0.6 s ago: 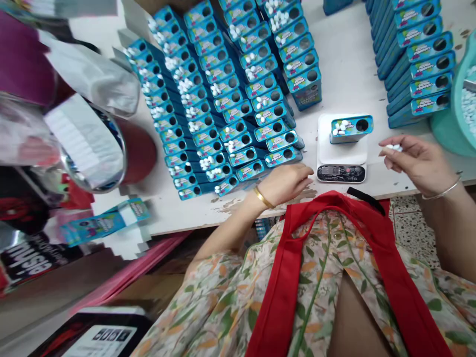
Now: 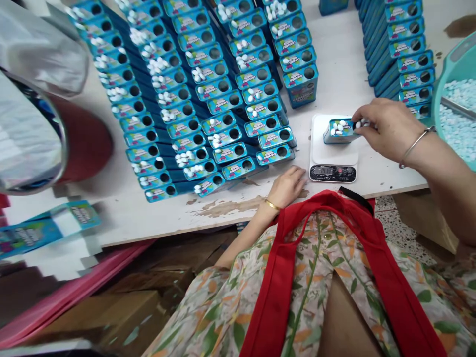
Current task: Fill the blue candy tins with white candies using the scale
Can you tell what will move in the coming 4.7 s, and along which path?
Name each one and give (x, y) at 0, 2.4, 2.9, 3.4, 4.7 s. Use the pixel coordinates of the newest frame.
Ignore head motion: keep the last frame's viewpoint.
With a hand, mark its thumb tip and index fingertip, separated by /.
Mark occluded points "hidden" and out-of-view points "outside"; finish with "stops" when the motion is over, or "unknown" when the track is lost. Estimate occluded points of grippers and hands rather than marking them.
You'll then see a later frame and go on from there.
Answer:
left hand: (306, 179)/(308, 174) (301, 162)/(307, 146) (304, 162)/(307, 164) (306, 168)/(308, 170) (307, 169)/(308, 172)

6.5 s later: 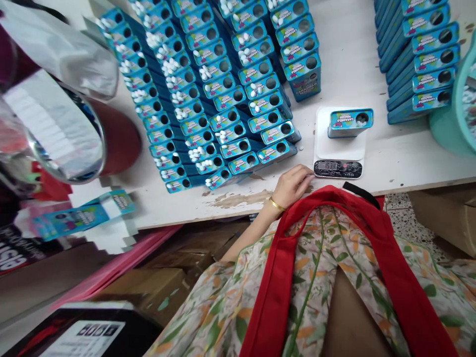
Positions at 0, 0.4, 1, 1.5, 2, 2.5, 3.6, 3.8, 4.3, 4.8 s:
blue candy tin: (350, 123) (350, 123) (350, 123) (350, 123) (350, 123) (350, 123) outside outside stops
blue candy tin: (304, 76) (304, 76) (304, 76) (304, 76) (304, 76) (304, 76) (304, 76) (311, 81) (352, 115) (349, 127)
pinch of white candies: hidden (456, 94) (374, 114) (383, 111) (391, 104) (394, 159) hidden hidden hidden (393, 161)
left hand: (313, 177)/(315, 177) (315, 177)/(316, 178) (313, 177)/(315, 178) (311, 176)/(314, 177) (311, 177)/(314, 178) (316, 147)/(318, 141) (342, 19)/(343, 3) (324, 76)/(316, 66) (354, 117)/(347, 122) (331, 176)/(327, 167)

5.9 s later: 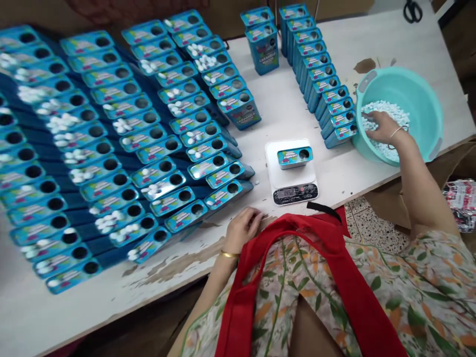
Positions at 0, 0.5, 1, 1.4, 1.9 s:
right hand: (364, 131)/(365, 116) (366, 124)/(364, 121) (367, 121)/(372, 118) (296, 150)/(294, 147) (296, 154)/(298, 153)

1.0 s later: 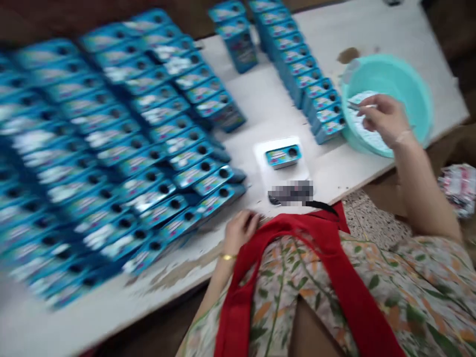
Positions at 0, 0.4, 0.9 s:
right hand: (351, 111)/(356, 108) (278, 149)/(277, 146) (278, 154)/(281, 152)

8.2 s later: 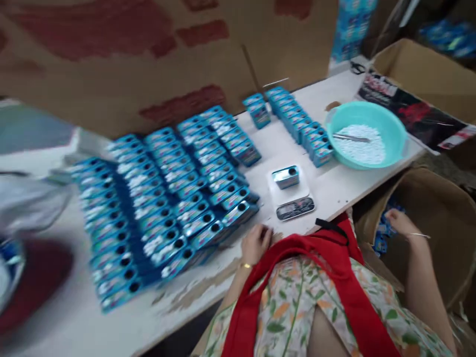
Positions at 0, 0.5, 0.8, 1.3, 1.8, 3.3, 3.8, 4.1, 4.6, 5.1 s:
blue candy tin: (286, 177) (286, 177) (286, 177) (286, 177) (286, 177) (264, 117) (260, 117) stops
blue candy tin: (245, 152) (245, 152) (245, 152) (245, 152) (245, 152) (245, 152) (249, 156) (252, 150) (283, 180) (283, 175)
right hand: (377, 207)/(378, 210) (305, 181)/(309, 181) (289, 169)/(291, 170) (287, 168)/(284, 169) (295, 167)/(297, 165) (325, 190)/(323, 191) (322, 190)/(321, 192) (323, 188)/(321, 192) (325, 189)/(324, 192) (326, 194)/(328, 191)

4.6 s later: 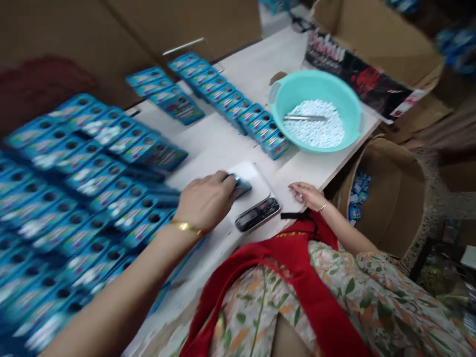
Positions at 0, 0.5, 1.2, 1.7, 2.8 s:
left hand: (243, 185)/(237, 188) (228, 242)/(227, 240) (234, 211)/(212, 191) (235, 210)/(210, 187) (238, 195)/(215, 172)
right hand: (292, 184)/(292, 186) (295, 190)/(296, 185) (236, 177)/(248, 177) (210, 173)/(227, 172) (320, 135)/(327, 128)

